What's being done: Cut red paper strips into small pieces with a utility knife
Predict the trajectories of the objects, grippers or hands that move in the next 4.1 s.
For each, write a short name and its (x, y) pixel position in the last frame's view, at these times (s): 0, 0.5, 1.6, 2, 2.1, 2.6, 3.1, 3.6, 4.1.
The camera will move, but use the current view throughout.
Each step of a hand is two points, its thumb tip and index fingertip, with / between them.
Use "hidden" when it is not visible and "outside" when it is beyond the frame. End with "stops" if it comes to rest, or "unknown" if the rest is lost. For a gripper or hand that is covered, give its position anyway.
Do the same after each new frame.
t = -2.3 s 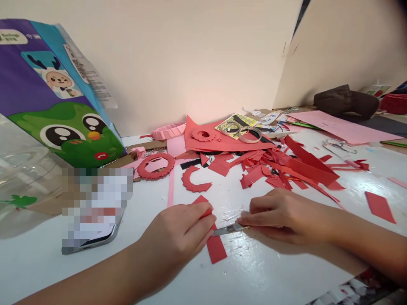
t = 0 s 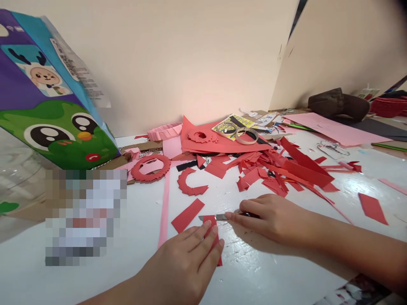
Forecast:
silver utility knife: (230, 216) (230, 216) (232, 201) stops
short red paper strip: (214, 237) (214, 235) (215, 242) (213, 242) (213, 242) (208, 247) (211, 249) (204, 227) (211, 240)
left hand: (211, 254)/(221, 243) (211, 256)/(224, 244) (208, 253)/(223, 241) (200, 251)/(189, 225) (203, 247)/(195, 222) (201, 247)/(210, 235) (200, 239)/(219, 238) (201, 224)/(204, 234) (218, 251)/(220, 269)
right hand: (242, 224)/(227, 216) (240, 221)/(227, 215) (246, 203)/(228, 199) stops

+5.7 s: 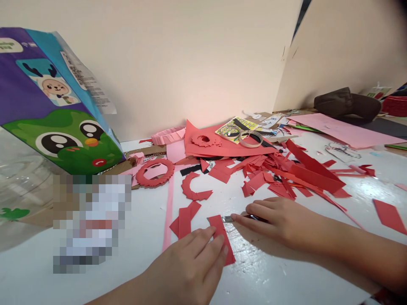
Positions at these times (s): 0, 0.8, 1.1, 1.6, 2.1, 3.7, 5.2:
silver utility knife: (240, 218) (239, 216) (238, 218) (247, 212) (267, 221) stops
short red paper strip: (222, 239) (221, 240) (220, 242) (218, 245) (217, 243) (214, 245) (218, 234)
long red paper sheet: hidden hidden hidden hidden hidden (220, 153) (227, 274)
left hand: (215, 259)/(227, 254) (214, 266)/(225, 256) (209, 267)/(224, 258) (211, 268)/(222, 256) (216, 265)/(225, 253) (221, 269)/(223, 266) unknown
right hand: (252, 227)/(232, 218) (246, 223)/(228, 214) (246, 219)/(228, 212) (258, 211)/(240, 205) (229, 228)/(226, 234) (223, 159)/(220, 153) (275, 253)/(262, 260)

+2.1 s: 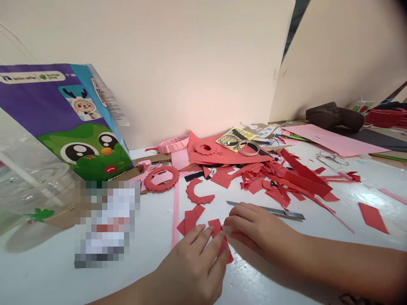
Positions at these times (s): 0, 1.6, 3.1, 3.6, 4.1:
short red paper strip: (221, 240) (218, 241) (222, 231) stops
long red paper sheet: hidden (222, 160) (231, 269) (233, 266) (233, 263)
left hand: (221, 258)/(228, 249) (226, 261)/(227, 261) unknown
right hand: (231, 228)/(229, 233) (224, 166)/(222, 160) (273, 249)/(261, 256) (278, 236)/(273, 241) (297, 277)/(272, 270)

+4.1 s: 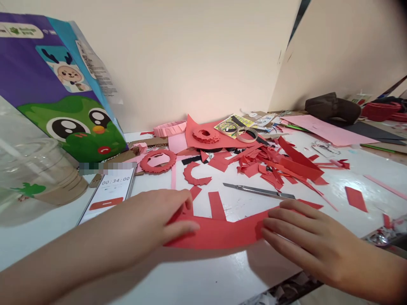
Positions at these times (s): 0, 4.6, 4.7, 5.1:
long red paper sheet: (226, 233) (221, 226) (221, 225) (220, 208)
left hand: (197, 225)/(185, 231) (228, 253)/(236, 237) (226, 253)/(235, 235) (212, 224)/(213, 210)
right hand: (285, 241)/(261, 239) (277, 207)/(283, 207) (278, 207)/(283, 207) unknown

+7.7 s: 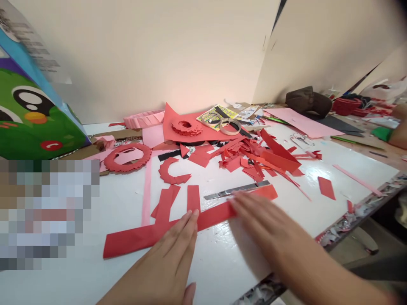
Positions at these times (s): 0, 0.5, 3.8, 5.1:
long red paper sheet: (200, 221) (200, 220) (164, 292) (193, 264)
left hand: (192, 265)/(197, 233) (197, 296)/(199, 238) (159, 209)/(147, 238) (143, 184)/(141, 209)
right hand: (250, 226)/(232, 205) outside/(202, 229) (147, 242)/(167, 249) (136, 229)/(180, 231)

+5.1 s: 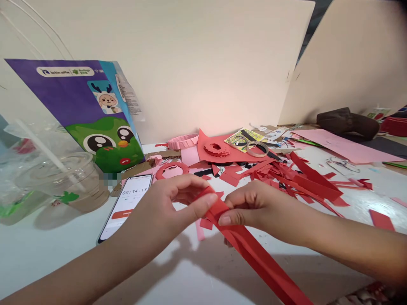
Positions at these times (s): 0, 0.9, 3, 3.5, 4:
silver utility knife: hidden (246, 207) (262, 203) (280, 200) (263, 244)
long red paper sheet: (253, 252) (256, 218) (293, 266) (294, 265) hidden
left hand: (211, 193)/(211, 210) (205, 212)/(192, 230) (208, 246)/(191, 258) (200, 250)/(211, 255) unknown
right hand: (211, 223)/(237, 231) (248, 224)/(260, 233) (280, 201)/(264, 203) (294, 200)/(286, 198) (298, 246)/(280, 244)

